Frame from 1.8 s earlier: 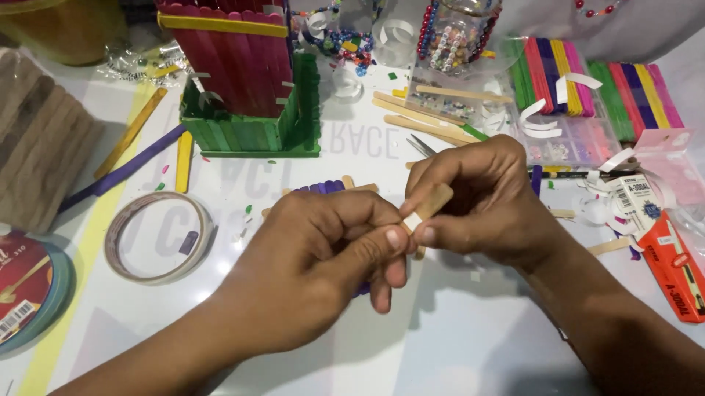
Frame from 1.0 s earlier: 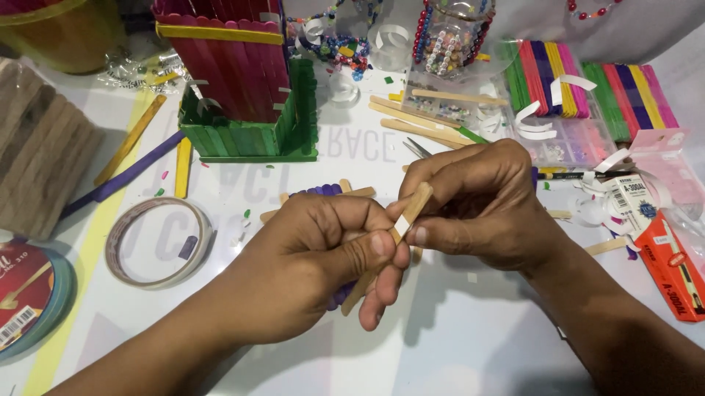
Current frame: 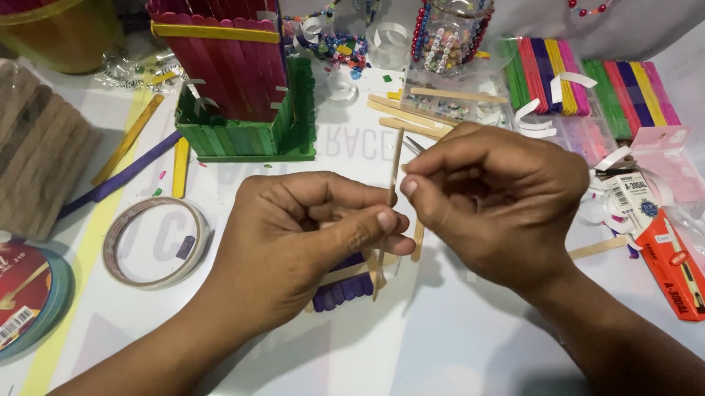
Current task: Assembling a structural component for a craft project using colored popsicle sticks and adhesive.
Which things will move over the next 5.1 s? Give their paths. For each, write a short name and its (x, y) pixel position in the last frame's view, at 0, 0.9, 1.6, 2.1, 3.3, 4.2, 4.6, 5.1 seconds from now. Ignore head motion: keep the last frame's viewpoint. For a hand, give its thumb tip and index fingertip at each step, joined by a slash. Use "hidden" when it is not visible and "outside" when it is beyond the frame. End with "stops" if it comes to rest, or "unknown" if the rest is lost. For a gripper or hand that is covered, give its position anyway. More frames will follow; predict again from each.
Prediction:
plain wooden popsicle stick: (390, 209) (393, 213) (384, 207) (386, 193) (384, 229) (345, 235) (326, 255) (328, 267)
left hand: (394, 215)/(401, 210) (387, 226)/(404, 219) (385, 207)/(393, 211) (372, 212)/(376, 197) (348, 243)/(364, 263) (260, 308)/(259, 212) (282, 282)/(274, 244) (286, 291)/(278, 267)
right hand: (402, 173)/(413, 167) (408, 190)/(414, 197) (415, 192)/(425, 195) (401, 184)/(410, 189) (410, 232)/(411, 209) (411, 226)/(414, 203) (388, 248)/(388, 233) (386, 253)/(385, 247)

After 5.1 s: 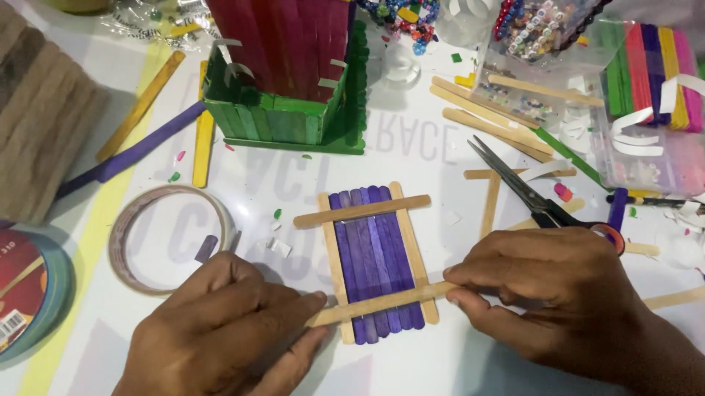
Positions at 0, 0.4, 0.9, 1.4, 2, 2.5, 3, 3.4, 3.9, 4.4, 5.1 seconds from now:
left hand: (331, 332)/(324, 302) (332, 334)/(327, 303) (327, 329)/(320, 303) (322, 330)/(313, 307) (324, 321)/(310, 312) (314, 326)/(311, 316) (329, 317)/(318, 305) (322, 318)/(303, 320) (321, 316)/(302, 323) (327, 328)/(316, 325) (306, 338)/(318, 327)

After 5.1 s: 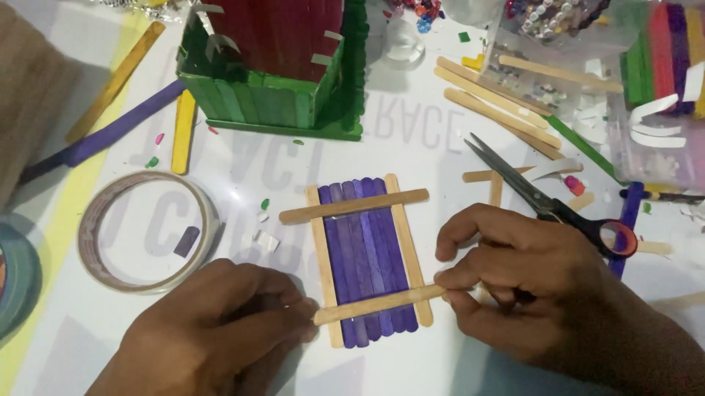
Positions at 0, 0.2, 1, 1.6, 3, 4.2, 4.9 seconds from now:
plain wooden popsicle stick: (381, 304) (380, 304) (371, 309) (375, 303) (373, 303) (383, 317) (386, 319)
purple popsicle stick panel with plain wooden frame: (367, 259) (367, 259) (367, 259) (367, 259) (367, 259) (378, 264) (381, 265)
left hand: (298, 337)/(311, 326) (305, 331)/(308, 322) (285, 347)/(307, 287) (308, 330)/(303, 311) (313, 328)/(315, 292) (313, 345)/(310, 322) (317, 338)/(322, 297)
right hand: (451, 300)/(446, 293) (449, 294)/(454, 303) (455, 302)/(444, 277) (464, 309)/(437, 281) (447, 316)/(433, 295) (453, 318)/(453, 319) (451, 336)/(474, 331)

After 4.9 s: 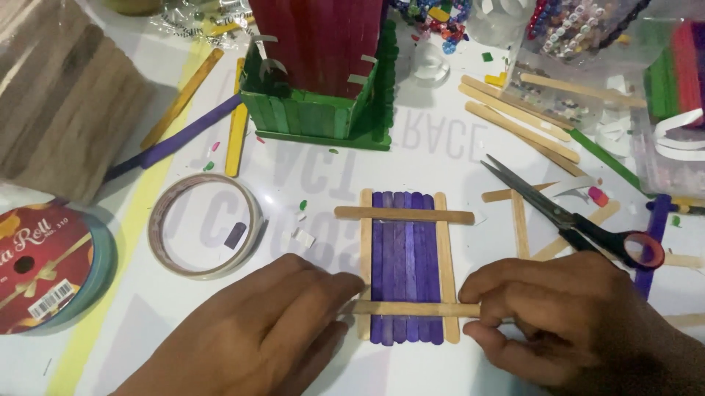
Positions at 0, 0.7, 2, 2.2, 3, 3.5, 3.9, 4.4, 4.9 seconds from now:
plain wooden popsicle stick: (410, 309) (410, 311) (423, 276) (424, 288) (412, 324) (407, 325) (378, 318) (356, 304) (354, 295)
purple popsicle stick panel with plain wooden frame: (405, 263) (409, 266) (415, 252) (410, 257) (413, 279) (412, 281) (403, 284) (392, 283) (395, 296)
left hand: (347, 322)/(353, 285) (337, 321)/(342, 249) (298, 322)/(319, 278) (341, 339)/(337, 303) (347, 325)/(341, 305) (343, 314)/(350, 282) (334, 309)/(319, 260) (330, 328)/(324, 271) outside/(331, 257)
right hand: (471, 333)/(493, 329) (475, 329)/(520, 337) (514, 269)/(549, 277) (501, 275)/(545, 290) (471, 370)/(508, 357) (483, 273)/(486, 257) (492, 292)/(500, 287) (491, 289)/(489, 272) (494, 272)/(482, 230)

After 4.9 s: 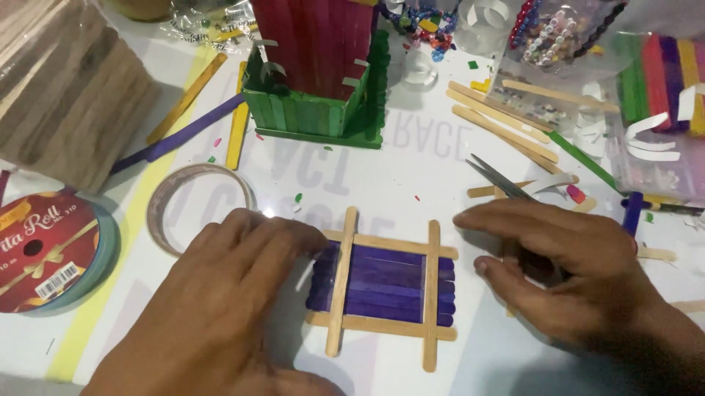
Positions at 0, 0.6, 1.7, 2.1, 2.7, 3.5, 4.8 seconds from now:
plain wooden popsicle stick: (343, 280) (363, 230) (375, 242) (374, 242) (378, 238) (379, 236) (408, 224)
purple popsicle stick panel with plain wooden frame: (382, 284) (375, 275) (377, 288) (378, 288) (378, 284) (378, 282) (405, 267)
left hand: outside/(322, 245) (303, 275)/(301, 242) (317, 254)/(310, 241) (322, 251)/(315, 236) (308, 261)/(322, 227) (305, 254)/(315, 239) (319, 251)/(316, 226)
right hand: (476, 263)/(464, 222) (463, 315)/(449, 280) (432, 247)/(418, 226) (426, 243)/(419, 229) (429, 242)/(418, 230) (433, 240)/(423, 220) (498, 224)/(501, 199)

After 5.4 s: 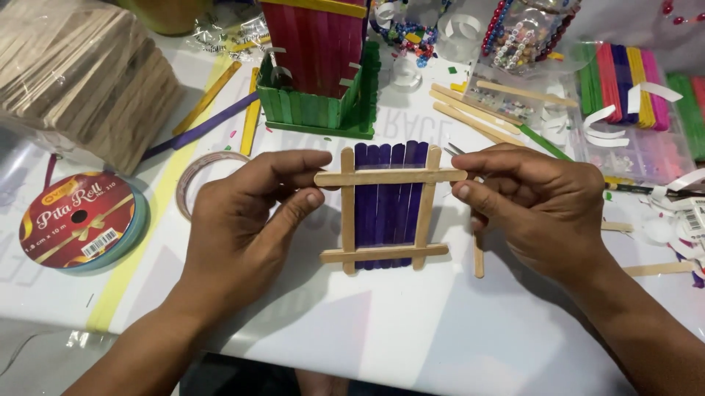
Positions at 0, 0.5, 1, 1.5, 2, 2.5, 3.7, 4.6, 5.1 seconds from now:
plain wooden popsicle stick: (390, 176) (388, 181) (389, 200) (390, 204) (391, 197) (387, 201) (391, 191) (370, 214) (373, 226)
purple popsicle stick panel with plain wooden frame: (387, 212) (386, 219) (383, 238) (388, 239) (381, 231) (378, 234) (382, 226) (361, 249) (361, 260)
left hand: (318, 195)/(323, 160) (337, 214)/(329, 176) (334, 211)/(332, 185) (338, 219)/(331, 195) (344, 221)/(338, 185) (340, 225)/(332, 196) (344, 227)/(343, 156) (368, 256)/(377, 244) (369, 264)/(376, 261)
right hand: (458, 188)/(460, 162) (451, 190)/(454, 166) (432, 213)/(445, 193) (436, 211)/(454, 193) (440, 207)/(454, 193) (432, 210)/(447, 197) (448, 202)/(456, 188) (423, 226)/(437, 209) (417, 235)/(431, 203)

